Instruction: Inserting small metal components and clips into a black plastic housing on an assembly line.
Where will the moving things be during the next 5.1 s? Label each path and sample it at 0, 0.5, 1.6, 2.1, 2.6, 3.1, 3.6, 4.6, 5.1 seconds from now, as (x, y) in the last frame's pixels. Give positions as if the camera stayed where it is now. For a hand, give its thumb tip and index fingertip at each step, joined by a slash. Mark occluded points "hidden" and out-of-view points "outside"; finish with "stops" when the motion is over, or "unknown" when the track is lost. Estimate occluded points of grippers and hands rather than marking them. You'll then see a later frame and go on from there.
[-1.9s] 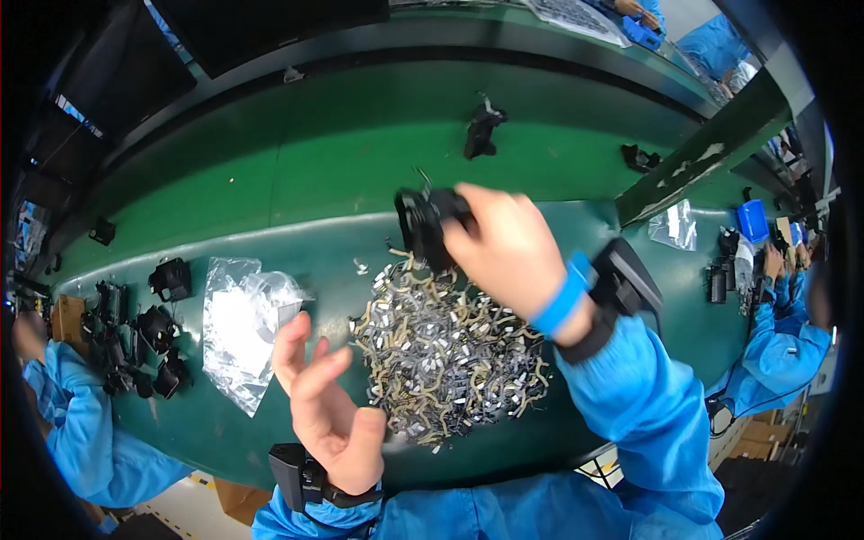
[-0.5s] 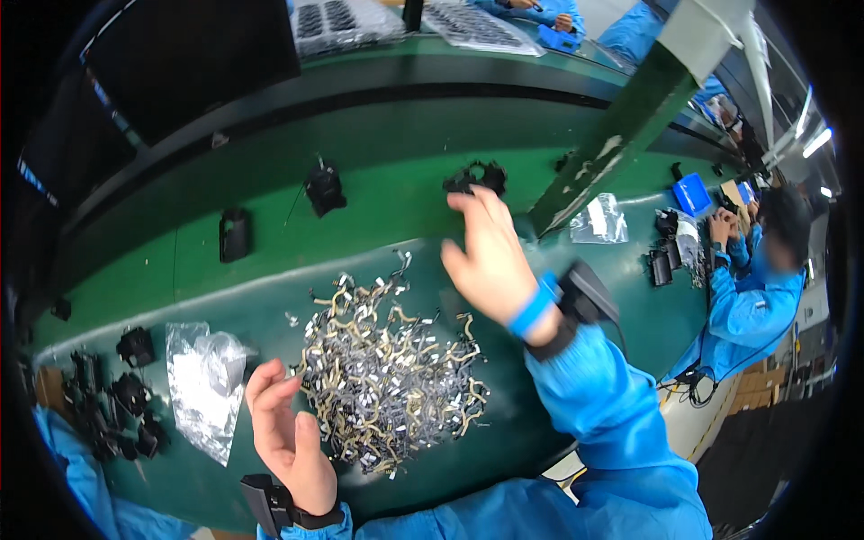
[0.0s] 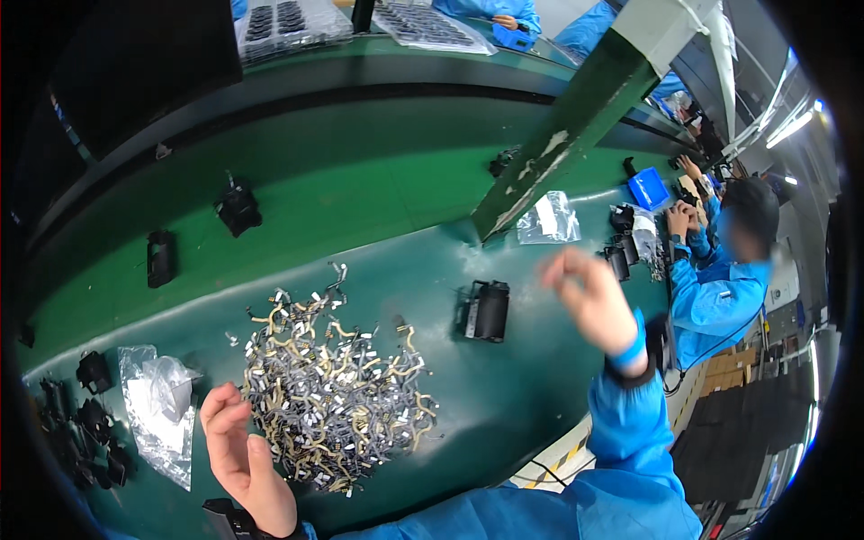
black plastic housing: (504, 163) (490, 157) (562, 297) (532, 335) stops
thin flex cable: hidden (313, 415) (358, 450) (360, 444) (356, 425) (360, 421) (378, 417) (389, 406) (367, 423)
left hand: (259, 437)/(244, 404) (313, 430)/(308, 411) (360, 457)/(351, 452) (344, 453)/(335, 450) (344, 440)/(335, 429) (332, 443)/(328, 435) (340, 441)/(336, 424) (152, 401)/(148, 397) (347, 459)/(343, 455)
right hand: (558, 290)/(549, 285) (499, 152)/(496, 139) (574, 298)/(583, 305) (384, 438)/(382, 421) (350, 437)/(346, 430) (357, 442)/(347, 421) (361, 442)/(358, 432) (375, 423)/(377, 418) (367, 436)/(367, 443)

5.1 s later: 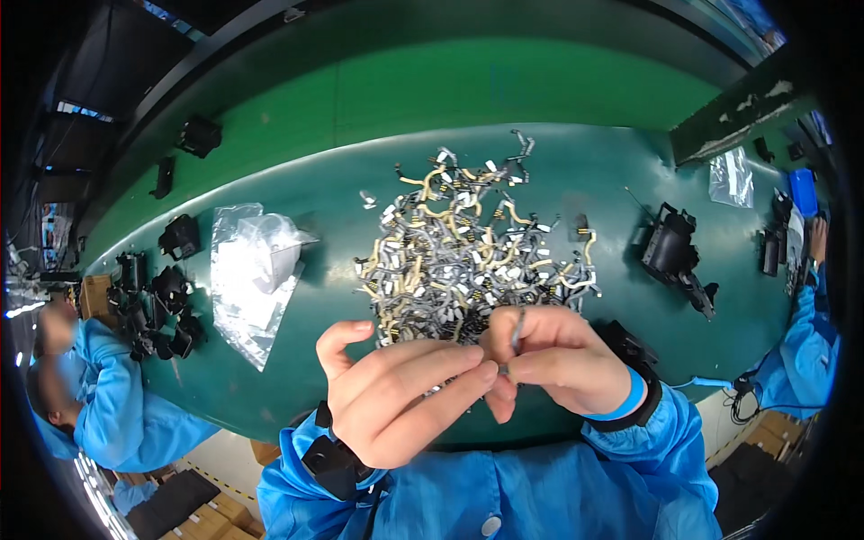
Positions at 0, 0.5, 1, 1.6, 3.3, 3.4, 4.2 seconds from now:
black plastic housing: (699, 296) (699, 296) (687, 294) (509, 327) (509, 296) (508, 296) (489, 310)
thin flex cable: (514, 344) (438, 364) (399, 349) (395, 301) (494, 273) (494, 273) (471, 266)
left hand: (468, 379)/(473, 379) (422, 368)/(430, 369) (396, 349)/(385, 342) (457, 423)/(344, 277) (382, 415)/(482, 322) (378, 415)/(481, 320) (345, 411)/(443, 288)
right hand: (511, 362)/(507, 370) (536, 390)/(549, 378) (686, 322)/(700, 302) (567, 326)/(522, 325) (483, 362)/(568, 254) (483, 359)/(567, 251) (498, 359)/(534, 257)

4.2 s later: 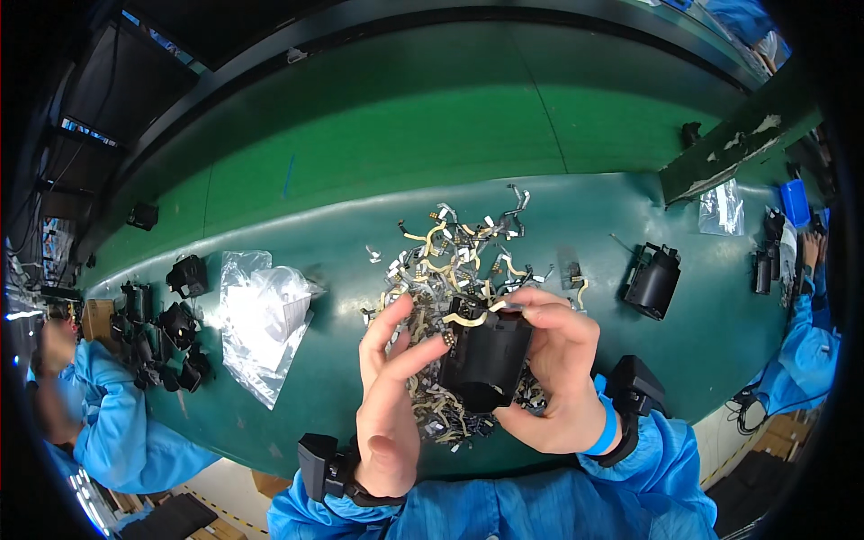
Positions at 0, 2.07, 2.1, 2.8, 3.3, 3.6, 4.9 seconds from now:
black plastic housing: (486, 356) (482, 387) (480, 385) (469, 370) (466, 387) (462, 387) (474, 386)
thin flex cable: (468, 320) (491, 366) (489, 365) (475, 352) (470, 364) (466, 361) (474, 359)
left hand: (359, 453)/(443, 339) (486, 440)/(462, 374) (486, 435)/(463, 372) (471, 403)/(466, 374) (461, 394)/(463, 391) (458, 399)/(455, 394) (428, 393)/(430, 378)
right hand: (495, 399)/(525, 311) (534, 374)/(521, 362) (533, 375)/(519, 363) (489, 403)/(496, 360) (487, 418)/(489, 387) (486, 422)/(485, 392) (496, 413)/(495, 403)

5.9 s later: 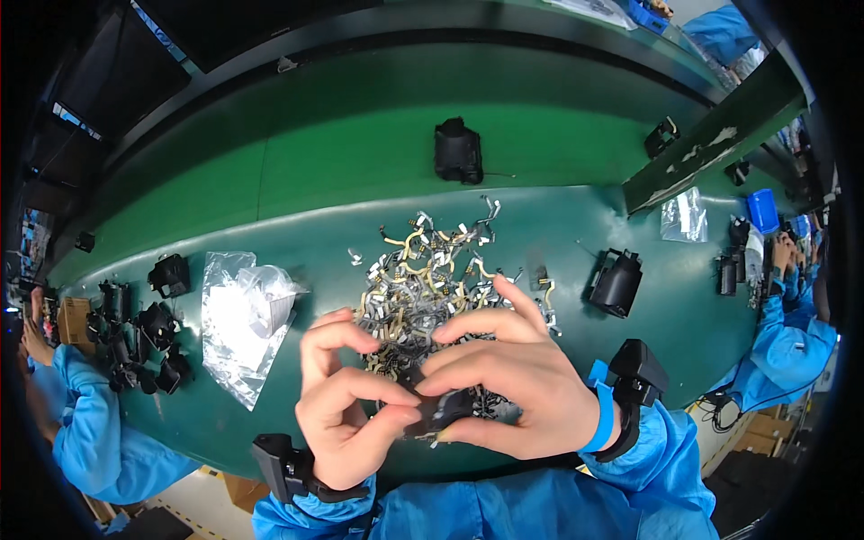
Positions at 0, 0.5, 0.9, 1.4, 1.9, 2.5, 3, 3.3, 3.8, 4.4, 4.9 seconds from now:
black plastic housing: (439, 401) (309, 164) (167, 215) stops
black plastic housing: (458, 150) (458, 150) (419, 145) (524, 232) stops
thin flex cable: (393, 256) (328, 147) (161, 198) stops
thin flex cable: hidden hidden hidden hidden (508, 334) (487, 356) (468, 384) (457, 376) (448, 368) (481, 363) (515, 341)
left hand: (422, 411)/(407, 393) (379, 371)/(324, 311) (395, 346)/(379, 306) (418, 348)/(411, 314) (400, 366)/(385, 334) (452, 389)/(450, 366) (454, 393)/(452, 354) (452, 388)/(455, 356) (434, 375)/(440, 357) (444, 383)/(445, 368) (250, 324)/(247, 316)
right hand: (444, 431)/(431, 387) (322, 159)/(318, 126) (407, 174)/(410, 113) (532, 285)/(528, 231) (514, 337)/(521, 332) (482, 359)/(485, 347) (463, 395)/(467, 379) (471, 391)/(473, 375) (459, 385)/(462, 362) (467, 383)/(472, 371) (484, 367)/(492, 360)

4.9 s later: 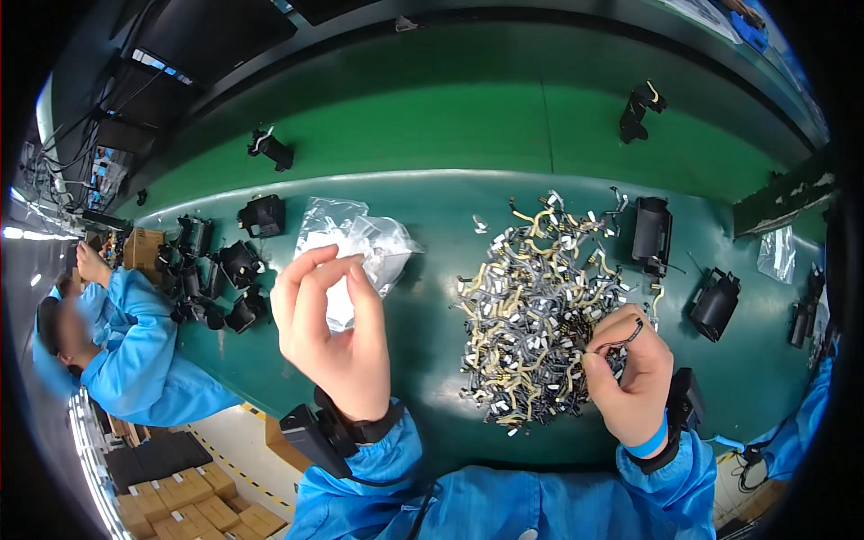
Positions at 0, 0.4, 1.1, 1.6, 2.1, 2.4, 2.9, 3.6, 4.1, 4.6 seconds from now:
black plastic housing: hidden hidden (768, 174) (768, 174) (768, 174) (732, 162) (755, 232) (767, 303) (767, 317) hidden
thin flex cable: (620, 340) (635, 324) (576, 370) (566, 383) (489, 373) (476, 349) (453, 307) (441, 278) (444, 266) (438, 263)
left hand: (354, 277)/(353, 268) (340, 259)/(339, 254) (544, 400)/(565, 392) (527, 386)/(547, 390) (493, 370)/(484, 360) (477, 344)/(468, 342) (434, 357)/(428, 322) (429, 334)/(421, 309) (437, 316)/(434, 301) (441, 315)/(444, 308)
right hand: (584, 362)/(595, 356) (600, 353)/(614, 349) (585, 382)/(574, 395) (588, 368)/(587, 380) (803, 207)/(803, 204) (735, 171)/(753, 174) (801, 217)/(805, 216) (765, 304)/(771, 278) (759, 323)/(779, 301) (768, 312)/(788, 295)

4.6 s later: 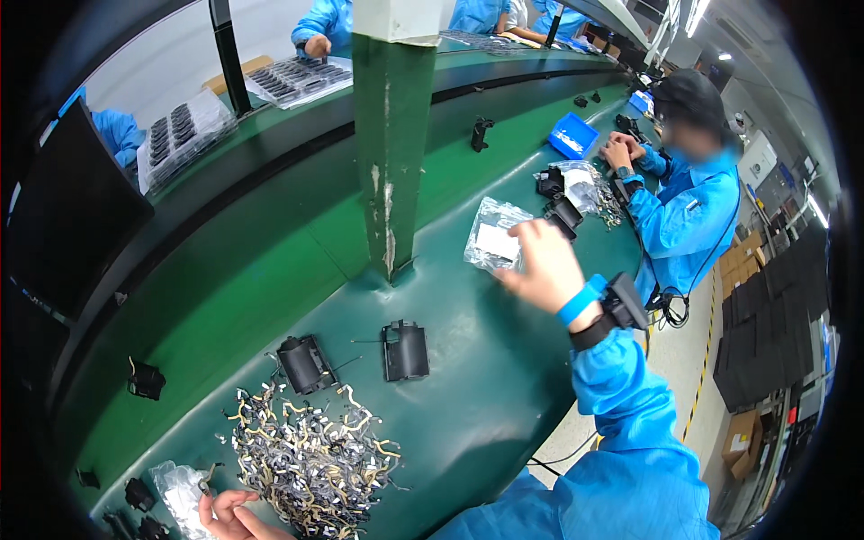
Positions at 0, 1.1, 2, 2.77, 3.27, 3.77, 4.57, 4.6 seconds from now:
black plastic housing: (305, 364) (305, 364) (305, 364) (305, 364) (327, 357) (299, 459) (306, 462) (307, 462)
black plastic housing: hidden (360, 205) hidden (486, 296) stops
thin flex cable: (209, 475) (217, 466) (216, 472) (223, 485) (225, 481) (232, 474) (281, 453) (282, 453)
left hand: (234, 501)/(234, 496) (242, 495)/(227, 491) (249, 498)/(214, 487) (254, 511)/(215, 494) (264, 511)/(217, 493) outside/(222, 489) (287, 528)/(291, 480) (288, 527)/(293, 479)
right hand: (511, 269)/(517, 237) (376, 207)/(364, 189) (396, 187)/(404, 182) (339, 404)/(328, 374) (329, 385)/(321, 308) (329, 493)/(276, 414) (330, 500)/(309, 421) (330, 500)/(309, 422)

